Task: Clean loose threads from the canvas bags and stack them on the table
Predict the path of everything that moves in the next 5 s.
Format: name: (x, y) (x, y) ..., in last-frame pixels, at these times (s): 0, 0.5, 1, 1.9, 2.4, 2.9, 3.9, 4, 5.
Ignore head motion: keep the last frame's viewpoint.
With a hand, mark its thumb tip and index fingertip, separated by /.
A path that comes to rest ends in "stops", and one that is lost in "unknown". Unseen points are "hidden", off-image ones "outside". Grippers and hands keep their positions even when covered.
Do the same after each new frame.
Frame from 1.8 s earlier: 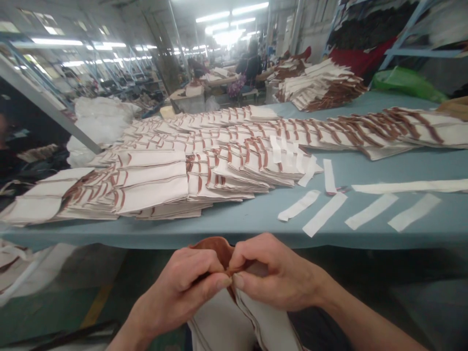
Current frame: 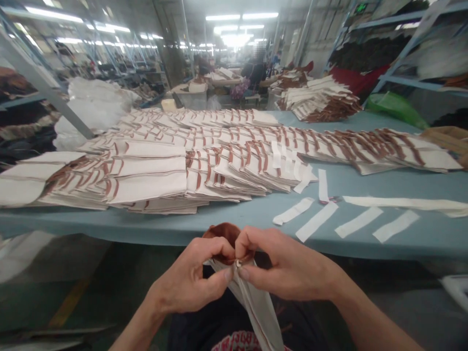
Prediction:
cream canvas bag with brown lining: (240, 283) (249, 287) (242, 290) (239, 290) (239, 289) (243, 295) (246, 303) (245, 304) (239, 289)
left hand: (231, 268)/(229, 275) (243, 270)/(232, 284) (232, 271)/(234, 285) (227, 271)/(230, 289) (226, 271)/(236, 281) (230, 261)/(232, 278) (249, 274)/(234, 290) (252, 278)/(233, 292) (232, 270)/(227, 286)
right hand: (243, 271)/(244, 268) (253, 277)/(253, 264) (250, 277)/(240, 271) (244, 271)/(243, 276) (243, 272)/(244, 276) (246, 270)/(248, 273) (243, 283)/(257, 284) (241, 286)/(254, 286) (245, 270)/(243, 277)

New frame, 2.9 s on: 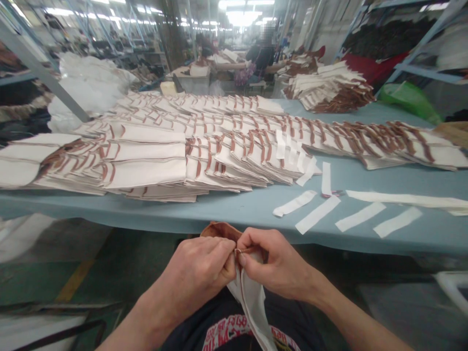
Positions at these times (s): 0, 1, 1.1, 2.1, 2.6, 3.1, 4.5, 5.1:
cream canvas bag with brown lining: (241, 283) (244, 292) (242, 292) (236, 278) (236, 281) (236, 293) (238, 284) (245, 273)
left hand: (228, 250)/(230, 266) (248, 264)/(231, 279) (251, 267)/(230, 280) (229, 259)/(225, 274) (229, 260)/(225, 277) (233, 279)/(222, 287) (233, 263)/(232, 273) (232, 260)/(248, 261)
right hand: (244, 259)/(246, 262) (241, 272)/(255, 274) (239, 274)/(252, 275) (243, 259)/(241, 266) (241, 251)/(246, 266) (249, 262)/(248, 275) (249, 271)/(249, 274) (247, 266)/(250, 265)

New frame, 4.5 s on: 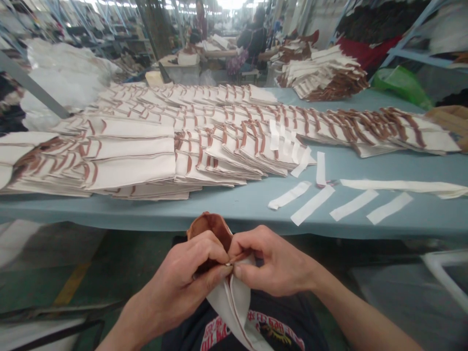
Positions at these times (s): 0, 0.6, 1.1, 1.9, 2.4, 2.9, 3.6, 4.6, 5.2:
cream canvas bag with brown lining: (230, 286) (238, 274) (230, 278) (233, 279) (237, 274) (240, 273) (236, 277) (230, 277) (224, 289)
left hand: (225, 264)/(224, 276) (223, 261)/(240, 261) (221, 262)/(220, 271) (227, 247)/(223, 264) (228, 244)/(227, 261) (225, 260)/(240, 251) (220, 245)/(235, 257) (229, 252)/(227, 269) (238, 246)/(217, 258)
right hand: (242, 271)/(242, 274) (239, 266)/(243, 264) (240, 260)/(243, 270) (239, 251)/(238, 260) (237, 246)/(239, 256) (236, 248)/(242, 255) (243, 257)/(250, 269) (251, 245)/(254, 264) (242, 249)/(245, 263)

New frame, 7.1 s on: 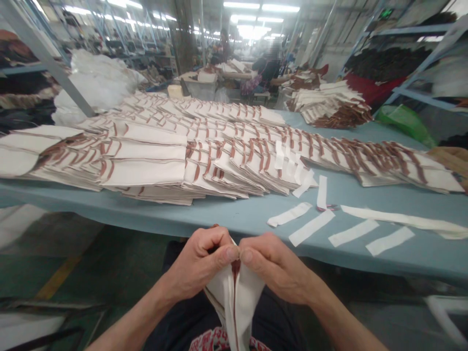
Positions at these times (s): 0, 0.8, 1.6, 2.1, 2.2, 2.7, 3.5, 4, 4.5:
cream canvas bag with brown lining: (234, 288) (233, 285) (229, 290) (229, 293) (232, 296) (237, 294) (241, 294) (241, 297) (240, 300)
left hand: (239, 247)/(219, 269) (229, 237)/(215, 265) (225, 268)/(203, 288) (229, 272)/(216, 293) (229, 275)/(217, 293) (225, 270)/(231, 275) (230, 261)/(229, 273) (222, 257)/(224, 273) (225, 265)/(230, 270)
right hand: (237, 254)/(251, 280) (239, 256)/(248, 264) (240, 275)/(235, 277) (228, 255)/(248, 277) (228, 258)/(252, 279) (240, 274)/(246, 281) (248, 270)/(245, 277) (245, 267)/(243, 272) (243, 271)/(239, 276)

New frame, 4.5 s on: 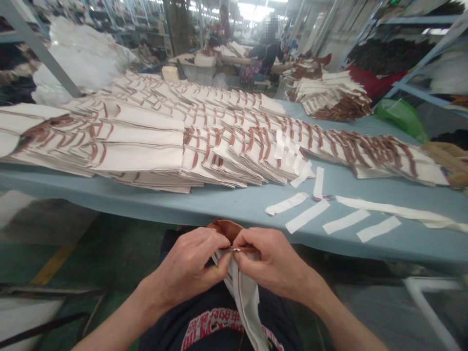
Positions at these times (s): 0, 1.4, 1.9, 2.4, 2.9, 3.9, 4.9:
cream canvas bag with brown lining: (239, 281) (237, 281) (238, 281) (239, 283) (237, 281) (229, 274) hidden
left hand: (224, 249)/(229, 254) (225, 250)/(230, 260) (228, 258)/(237, 256) (232, 261)/(233, 268) (228, 268)/(224, 284) (233, 254)/(216, 272) unknown
right hand: (242, 254)/(238, 259) (240, 256)/(238, 263) (238, 257)/(240, 263) (242, 265)/(242, 265) (250, 267)/(250, 273) (242, 262)/(248, 281) unknown

